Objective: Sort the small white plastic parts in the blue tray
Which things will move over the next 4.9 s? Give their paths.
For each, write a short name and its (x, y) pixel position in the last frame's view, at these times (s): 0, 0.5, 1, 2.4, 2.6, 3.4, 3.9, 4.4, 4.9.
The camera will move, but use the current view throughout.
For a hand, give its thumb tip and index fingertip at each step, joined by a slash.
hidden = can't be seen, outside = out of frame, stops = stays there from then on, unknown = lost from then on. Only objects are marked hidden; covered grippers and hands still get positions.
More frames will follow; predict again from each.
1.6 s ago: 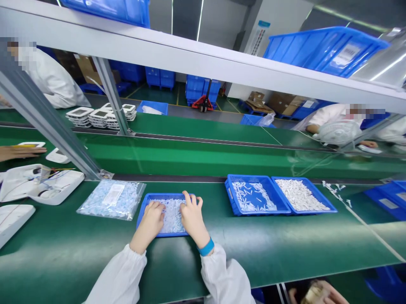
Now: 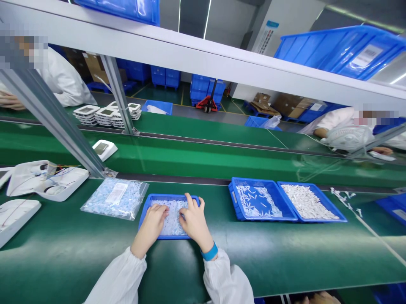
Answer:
small white plastic part: hidden hidden (182, 213) (179, 205) (181, 206) (179, 211) (177, 214) (176, 215) (180, 212)
left hand: (165, 212)/(169, 213) (166, 212)/(168, 216) (161, 213)/(167, 214) (171, 209)/(175, 206) (176, 209)/(178, 210) (175, 211)/(178, 215) (173, 213)/(176, 219) (172, 216)/(175, 224) (176, 212)/(179, 216)
right hand: (181, 217)/(181, 215) (180, 217)/(181, 217) (184, 211)/(181, 219) (186, 208)/(181, 206) (185, 208)/(179, 208) (183, 211)/(181, 217) (182, 215)/(179, 221) (183, 219)/(177, 222) (184, 212)/(181, 218)

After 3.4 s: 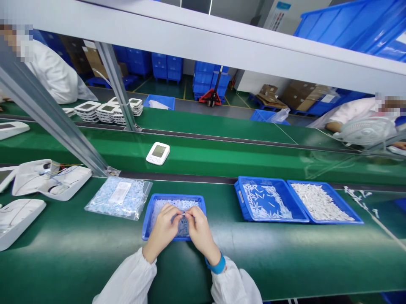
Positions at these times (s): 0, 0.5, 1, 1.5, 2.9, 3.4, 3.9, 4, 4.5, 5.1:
left hand: (180, 213)/(182, 218) (177, 216)/(181, 222) (176, 218)/(180, 226) (180, 215)/(184, 219) (179, 218)/(183, 227) (183, 215)/(188, 217) (180, 216)/(185, 220) (179, 217)/(185, 222) (180, 221)/(187, 226) (184, 218)/(188, 217)

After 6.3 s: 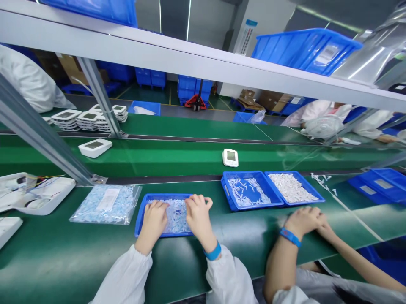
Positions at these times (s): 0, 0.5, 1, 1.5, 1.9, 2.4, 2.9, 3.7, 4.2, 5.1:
right hand: (192, 205)/(186, 205) (186, 208)/(181, 206) (184, 206)/(173, 205) (183, 206)/(170, 204) (181, 207)/(169, 205) (184, 208)/(170, 203) (183, 204)/(174, 202) (179, 205)/(172, 204) (174, 209)/(169, 209) (178, 206)/(173, 204)

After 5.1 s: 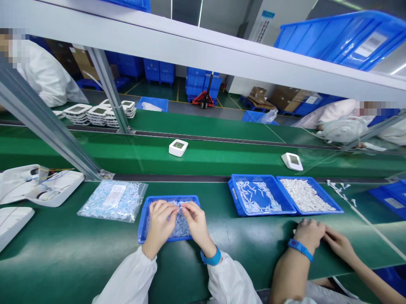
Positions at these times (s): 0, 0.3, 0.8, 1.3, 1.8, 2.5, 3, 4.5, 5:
small white plastic part: (181, 205) (180, 206) (181, 210) (181, 211) (179, 213) (182, 211) (180, 212) (181, 209) (181, 212)
right hand: (184, 208)/(179, 206) (183, 209)/(179, 207) (184, 209)/(182, 214) (184, 211)/(182, 217) (183, 216)/(179, 221) (185, 209)/(184, 213) (182, 212)/(183, 222) (184, 212)/(179, 214) (184, 212)/(181, 221)

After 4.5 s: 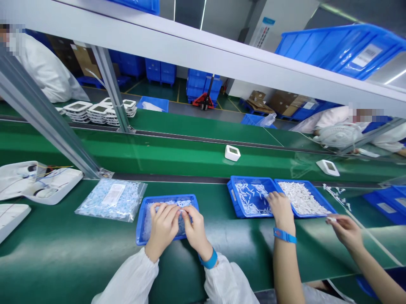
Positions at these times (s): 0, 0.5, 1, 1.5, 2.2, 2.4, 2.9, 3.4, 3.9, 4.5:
blue tray of small plastic parts: (169, 218) (168, 217) (168, 217) (169, 219) (169, 217) (168, 217) (176, 199) stops
left hand: (176, 212)/(182, 210) (174, 213)/(180, 215) (175, 217)/(183, 219) (178, 213)/(184, 206) (161, 219)/(168, 213) (159, 222)/(164, 216) (166, 218)/(166, 205) (168, 215)/(169, 202) (171, 208)/(170, 197) (175, 200)/(173, 191)
right hand: (184, 212)/(179, 214) (184, 212)/(181, 221) (183, 211)/(181, 223) (197, 210)/(192, 212) (213, 201)/(209, 200) (189, 211)/(182, 209) (188, 214)/(186, 209) (191, 209)/(187, 207) (191, 200)/(185, 199) (189, 188)/(185, 190)

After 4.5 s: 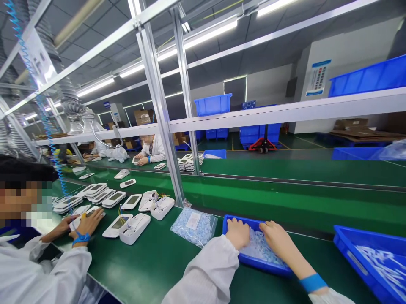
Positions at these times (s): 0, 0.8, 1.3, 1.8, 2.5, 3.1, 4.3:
left hand: (251, 238)/(246, 229) (245, 225)/(244, 221) (242, 219)/(245, 223) (252, 222)/(255, 226) (254, 221)/(256, 220) (256, 222)/(256, 225) (254, 226)/(258, 231)
right hand: (266, 229)/(261, 231) (256, 229)/(252, 232) (263, 234)/(259, 236) (261, 228)/(256, 230) (258, 221)/(254, 220) (261, 220)/(261, 225) (262, 228)/(258, 229)

